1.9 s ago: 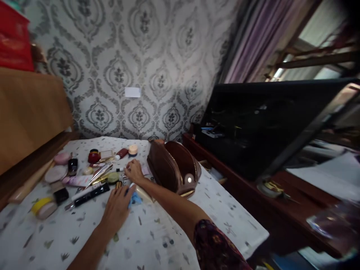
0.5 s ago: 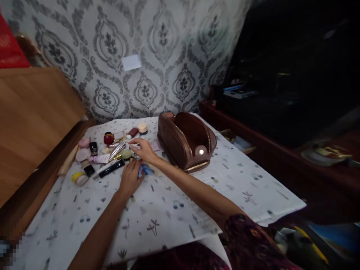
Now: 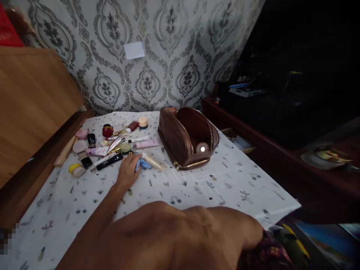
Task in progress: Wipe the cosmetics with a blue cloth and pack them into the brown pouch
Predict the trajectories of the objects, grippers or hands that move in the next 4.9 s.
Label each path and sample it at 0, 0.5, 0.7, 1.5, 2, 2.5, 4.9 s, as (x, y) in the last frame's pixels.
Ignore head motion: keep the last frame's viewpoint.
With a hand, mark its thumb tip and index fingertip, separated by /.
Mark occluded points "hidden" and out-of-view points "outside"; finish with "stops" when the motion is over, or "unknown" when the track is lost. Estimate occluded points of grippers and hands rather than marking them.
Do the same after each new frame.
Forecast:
blue cloth: (142, 164) (143, 165) (140, 163) (133, 160) (123, 154) (145, 135) (178, 149)
beige tube with white cap: (154, 161) (151, 163) (150, 164) (145, 167) (140, 164) (178, 139) hidden
left hand: (137, 164)/(142, 156) (137, 165)/(142, 158) (137, 164)/(142, 157) (138, 157)/(136, 158) (127, 151)/(128, 151) (148, 127)/(148, 125) (174, 148)/(186, 136)

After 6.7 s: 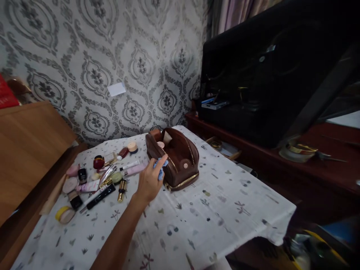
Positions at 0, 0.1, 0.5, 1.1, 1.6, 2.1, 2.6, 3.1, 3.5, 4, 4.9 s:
blue cloth: (161, 168) (161, 168) (161, 167) (127, 155) (123, 157) (119, 160) (119, 190) (132, 190) (132, 195) (130, 194) (132, 199)
dark red bottle with white cap: (123, 152) (123, 152) (123, 152) (123, 152) (124, 150) (124, 161) (136, 194) (135, 189) (128, 196) (124, 202) (122, 212)
left hand: (159, 171)/(166, 156) (159, 171)/(166, 156) (159, 170)/(167, 155) (125, 160)/(126, 154) (125, 157)/(121, 154) (118, 163)/(115, 159) (122, 184)/(122, 178) (134, 186)/(137, 183) (134, 192)/(139, 189) (130, 196)/(135, 186) (128, 200)/(140, 192)

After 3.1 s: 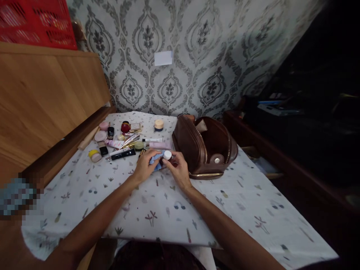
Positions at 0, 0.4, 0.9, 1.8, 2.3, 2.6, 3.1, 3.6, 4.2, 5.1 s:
blue cloth: (157, 160) (155, 164) (152, 162) (154, 167) (152, 164) (161, 164) (152, 166) (151, 160) (158, 169) (149, 164)
dark red bottle with white cap: (169, 158) (161, 162) (157, 164) (155, 172) (151, 168) (161, 167) (156, 167) (155, 169) (165, 164) (186, 163)
left hand: (160, 157)/(163, 156) (157, 162)/(162, 162) (152, 164)/(158, 158) (150, 166)/(163, 164) (148, 166)/(157, 156) (154, 169)/(161, 163) (148, 166)/(155, 163) (148, 160)/(153, 157) (158, 170)/(159, 166) (154, 163)/(153, 158)
right hand: (164, 159)/(166, 154) (165, 160)/(166, 157) (165, 169)/(166, 162) (162, 179)/(155, 174) (163, 170)/(164, 164) (167, 163)/(167, 158) (171, 161)/(172, 159) (166, 162)/(169, 163) (169, 160)/(169, 164) (171, 163)/(171, 157)

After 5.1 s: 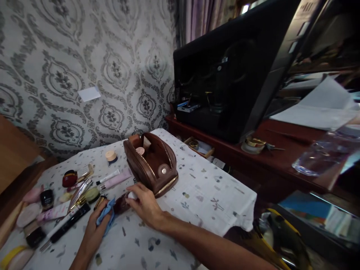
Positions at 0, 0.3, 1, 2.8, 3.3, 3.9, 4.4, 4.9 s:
blue cloth: (106, 213) (106, 213) (110, 214) (111, 213) (111, 212) (110, 212) (111, 173) (146, 133)
dark red bottle with white cap: (123, 203) (123, 202) (135, 180) hidden hidden hidden hidden hidden
left hand: (111, 210)/(111, 202) (111, 209)/(112, 201) (115, 209)/(117, 205) (115, 210)/(118, 204) (114, 210)/(120, 204) (116, 210)/(118, 204) (113, 168)/(120, 163) (141, 134)/(148, 132)
right hand: (126, 200)/(124, 192) (127, 201)/(125, 195) (141, 175)/(137, 168) (141, 147)/(143, 142) stops

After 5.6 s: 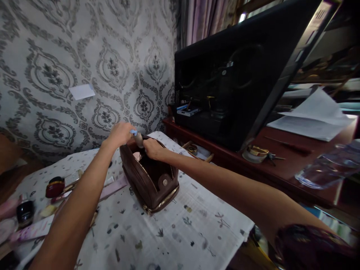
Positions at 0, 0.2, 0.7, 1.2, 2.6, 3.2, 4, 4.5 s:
blue cloth: (134, 133) (124, 127) (118, 129) (122, 137) (109, 162) (112, 228) (114, 241) (116, 238)
beige tube with white cap: (139, 140) (132, 133) (130, 135) (134, 146) hidden hidden hidden hidden
left hand: (129, 134)/(134, 135) (122, 128)/(125, 127) (118, 129)/(121, 126) (120, 136)/(128, 136) (115, 157)/(118, 153) (112, 226)/(120, 217) (121, 246)/(124, 231) (119, 243)/(124, 229)
right hand: (144, 151)/(143, 148) (140, 150)/(139, 146) (137, 150)/(139, 146) (141, 149)/(141, 146) (148, 159)/(145, 151) (148, 156)/(147, 151) (141, 152)/(145, 150) (138, 151)/(141, 149)

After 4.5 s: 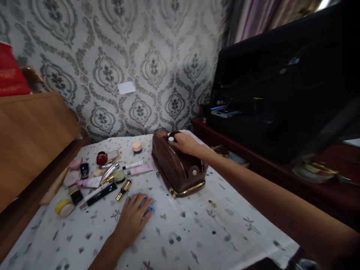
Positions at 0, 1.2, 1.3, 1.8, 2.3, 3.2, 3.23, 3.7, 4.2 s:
blue cloth: (146, 205) (122, 190) (122, 192) (116, 193) (109, 183) (121, 179) (121, 179) (120, 182) (119, 186)
small green jar: (119, 176) (119, 176) (119, 176) (119, 176) (119, 176) (123, 177) (124, 177) (126, 177) (126, 183)
left hand: (149, 210)/(153, 202) (121, 190)/(123, 183) (120, 191)/(123, 184) (118, 190)/(120, 187) (108, 181)/(109, 177) (122, 179)/(122, 172) (122, 179)/(122, 172) unknown
right hand: (172, 142)/(174, 141) (137, 182)/(134, 174) (137, 182)/(134, 175) (136, 184)/(134, 177) (137, 183)/(134, 176) (136, 182)/(133, 179) (136, 182)/(133, 179) (127, 186)/(126, 175) (126, 188)/(127, 176)

